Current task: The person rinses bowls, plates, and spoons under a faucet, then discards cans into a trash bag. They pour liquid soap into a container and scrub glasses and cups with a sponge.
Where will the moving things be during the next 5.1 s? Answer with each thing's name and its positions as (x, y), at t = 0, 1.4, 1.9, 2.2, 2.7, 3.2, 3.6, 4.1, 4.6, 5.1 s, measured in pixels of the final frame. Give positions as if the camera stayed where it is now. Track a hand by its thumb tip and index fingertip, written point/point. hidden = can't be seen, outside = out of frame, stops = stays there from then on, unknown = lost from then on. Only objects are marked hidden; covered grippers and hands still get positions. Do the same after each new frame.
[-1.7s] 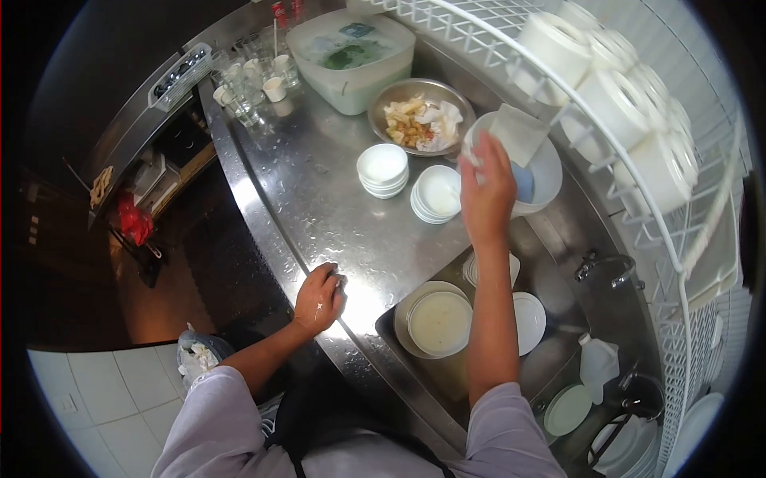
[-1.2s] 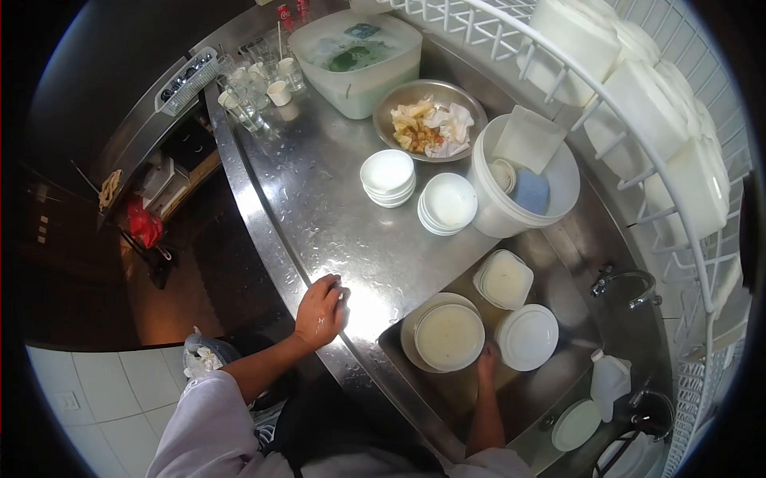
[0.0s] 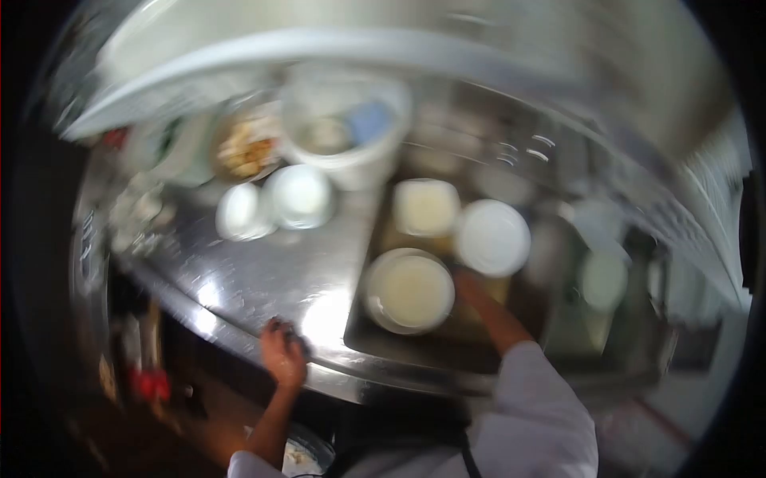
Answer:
translucent cut plastic jug scoop: (596, 225) (537, 295) (118, 151) (138, 155) (144, 149) (144, 144) (136, 144) (123, 141) (296, 140) (390, 135)
left hand: (292, 342)/(286, 328) (205, 321)/(196, 312) (183, 307)/(177, 301) (182, 305)/(176, 299) (182, 303)/(176, 297) (183, 303)/(178, 297) (184, 302)/(178, 296) (184, 306)/(178, 298) stops
right hand: (449, 284)/(452, 284) (580, 355)/(585, 346) (114, 140)/(129, 132) (140, 158)/(144, 144) (150, 163)/(155, 149) (147, 148)/(158, 138) (144, 137)/(149, 139) (128, 127)/(135, 132) (300, 144)/(325, 165) (415, 125)/(459, 127)

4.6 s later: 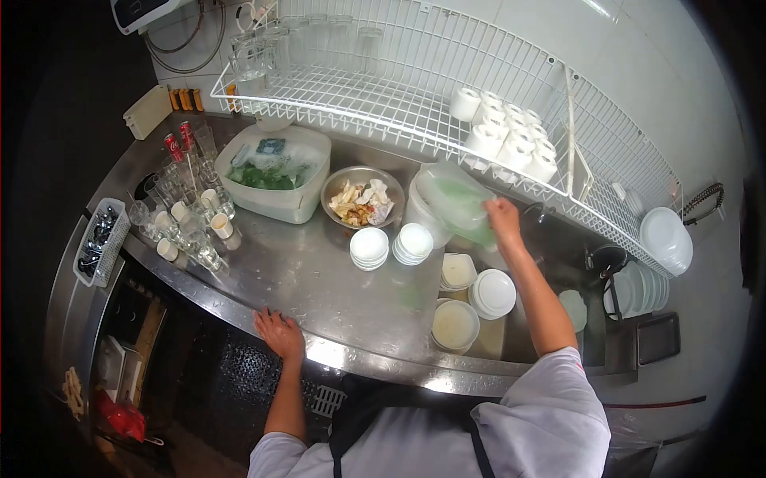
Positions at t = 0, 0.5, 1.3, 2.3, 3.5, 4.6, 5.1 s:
translucent cut plastic jug scoop: (458, 203) (488, 210) (583, 300) (569, 317) (518, 225) (358, 157) (582, 307)
left hand: (284, 321)/(278, 314) (283, 324)/(278, 316) (371, 468)/(369, 468) (456, 296)/(459, 275) (468, 229)/(453, 217) (307, 431)/(305, 429) (360, 445)/(364, 454)
right hand: (485, 203)/(490, 212) (511, 204)/(521, 207) (582, 312)/(588, 317) (579, 328)/(580, 332) (539, 223)/(546, 237) (354, 178)/(367, 168) (578, 326)/(584, 329)

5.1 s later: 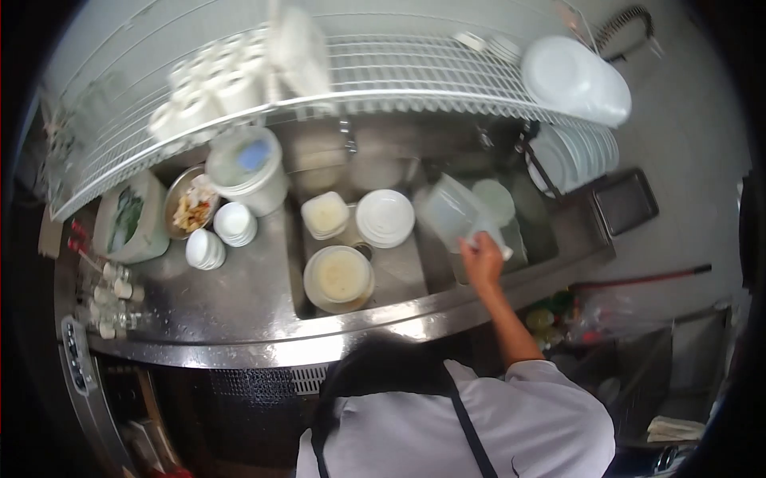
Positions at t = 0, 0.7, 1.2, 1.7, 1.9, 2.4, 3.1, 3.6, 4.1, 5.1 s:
translucent cut plastic jug scoop: (460, 214) (468, 234) (445, 218) (314, 173) (303, 170) (452, 214) (469, 244) (463, 232) (274, 263) (93, 304)
left hand: (306, 425)/(314, 432) (313, 435)/(314, 434) (341, 460)/(342, 457) (348, 453)/(348, 450) (349, 458)/(351, 456) (318, 425)/(322, 428) (330, 442)/(332, 440) (290, 451)/(293, 449) (162, 392)/(158, 388) (104, 309)/(103, 304)
right hand: (461, 241)/(475, 243) (483, 239)/(486, 243) (477, 224)/(479, 225) (331, 151)/(345, 160) (323, 153)/(332, 164) (476, 224)/(480, 236) (476, 237)/(478, 245) (447, 237)/(448, 237) (303, 268)/(299, 256) (95, 297)/(103, 305)

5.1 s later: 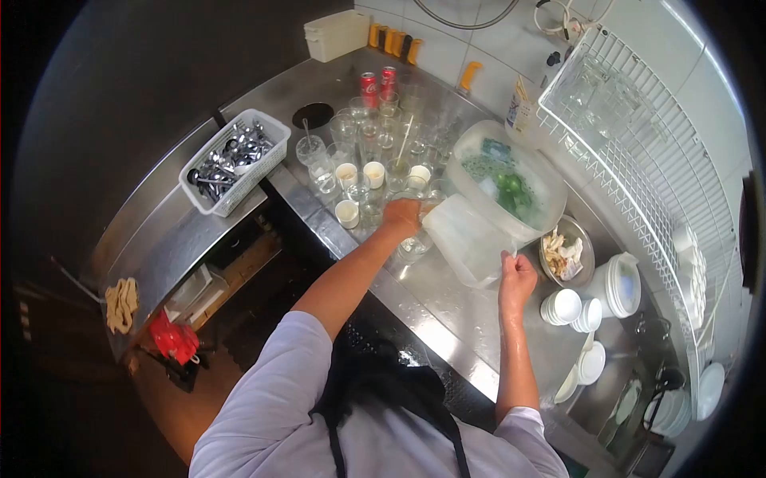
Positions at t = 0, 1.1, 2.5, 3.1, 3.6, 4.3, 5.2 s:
translucent cut plastic jug scoop: (472, 240) (415, 199) (335, 103) (469, 388) (487, 442) (655, 403) (642, 402)
small metal spoon: (308, 133) (308, 133) hidden (343, 123) (525, 168) hidden hidden
left hand: (413, 222)/(413, 214) (325, 151)/(317, 136) (323, 130)/(319, 132) (334, 105)/(335, 108) (513, 171)/(518, 160) (412, 190)/(415, 178) (388, 82)/(384, 62)
right hand: (506, 254)/(508, 274) (449, 227)/(440, 236) (321, 111)/(331, 116) (470, 419)/(459, 415) (464, 454)/(456, 454) (664, 414)/(669, 411) (386, 428)/(387, 429)

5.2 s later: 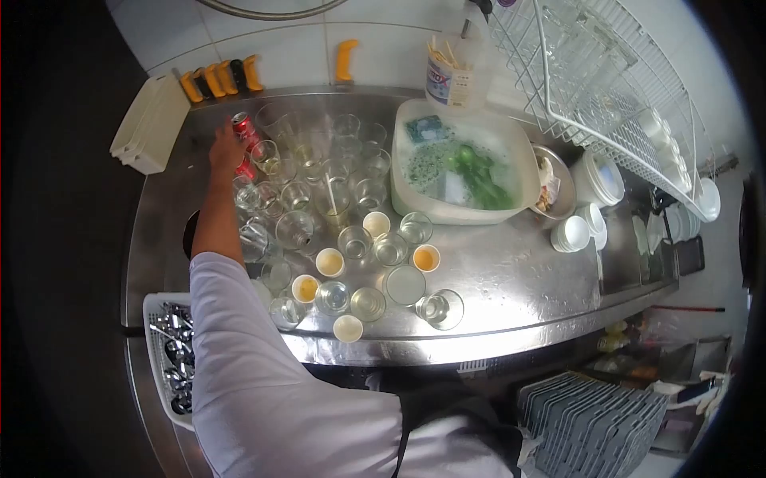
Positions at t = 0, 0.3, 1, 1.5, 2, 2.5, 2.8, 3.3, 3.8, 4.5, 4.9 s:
pair of red cola cans: (245, 146) (246, 145) (242, 113) (617, 278) (661, 367) (655, 318) (669, 298) (690, 305) (696, 318) (686, 315) (693, 317)
left hand: (249, 138)/(227, 117) (252, 133)/(236, 114) (251, 79)/(239, 52) (641, 287)/(649, 258) (668, 372)/(676, 357) (661, 308)/(668, 289) (671, 288)/(675, 272) (691, 298)/(694, 286) (693, 316)/(697, 307) (682, 312)/(684, 305) (688, 315)/(691, 308)
right hand: (519, 423)/(518, 421) (500, 441)/(500, 439) (485, 443)/(479, 440) (526, 423)/(523, 421) (520, 442)/(516, 439) (586, 402)/(586, 399) (616, 380)/(613, 380) (640, 357)/(637, 357) (650, 353)/(647, 354) (665, 331)/(660, 334) (668, 332)/(666, 331)

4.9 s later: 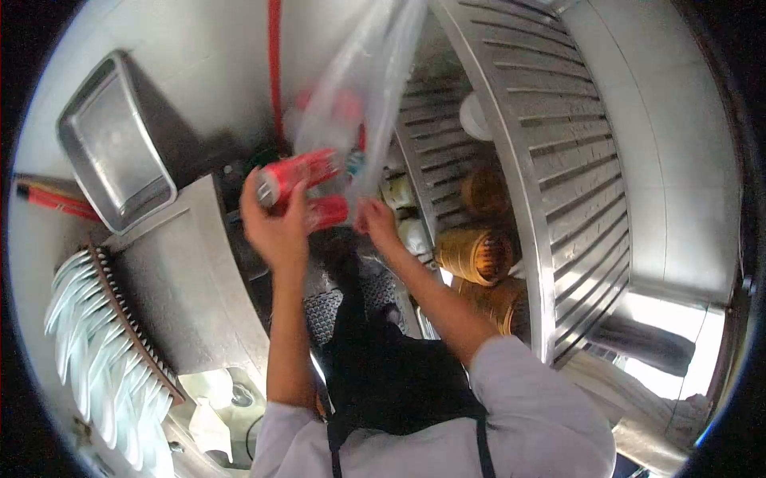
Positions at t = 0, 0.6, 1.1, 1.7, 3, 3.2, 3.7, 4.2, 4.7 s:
pair of red cola cans: (309, 192) (349, 237) hidden hidden hidden hidden hidden hidden hidden
clear plastic trash bag: (345, 131) (366, 118) (337, 141) stops
left hand: (299, 185)/(260, 170) (351, 345)/(331, 327) outside outside outside outside outside outside outside
right hand: (362, 200)/(358, 210) (409, 235)/(406, 238) (395, 349)/(394, 344) outside/(371, 476) outside outside outside outside outside

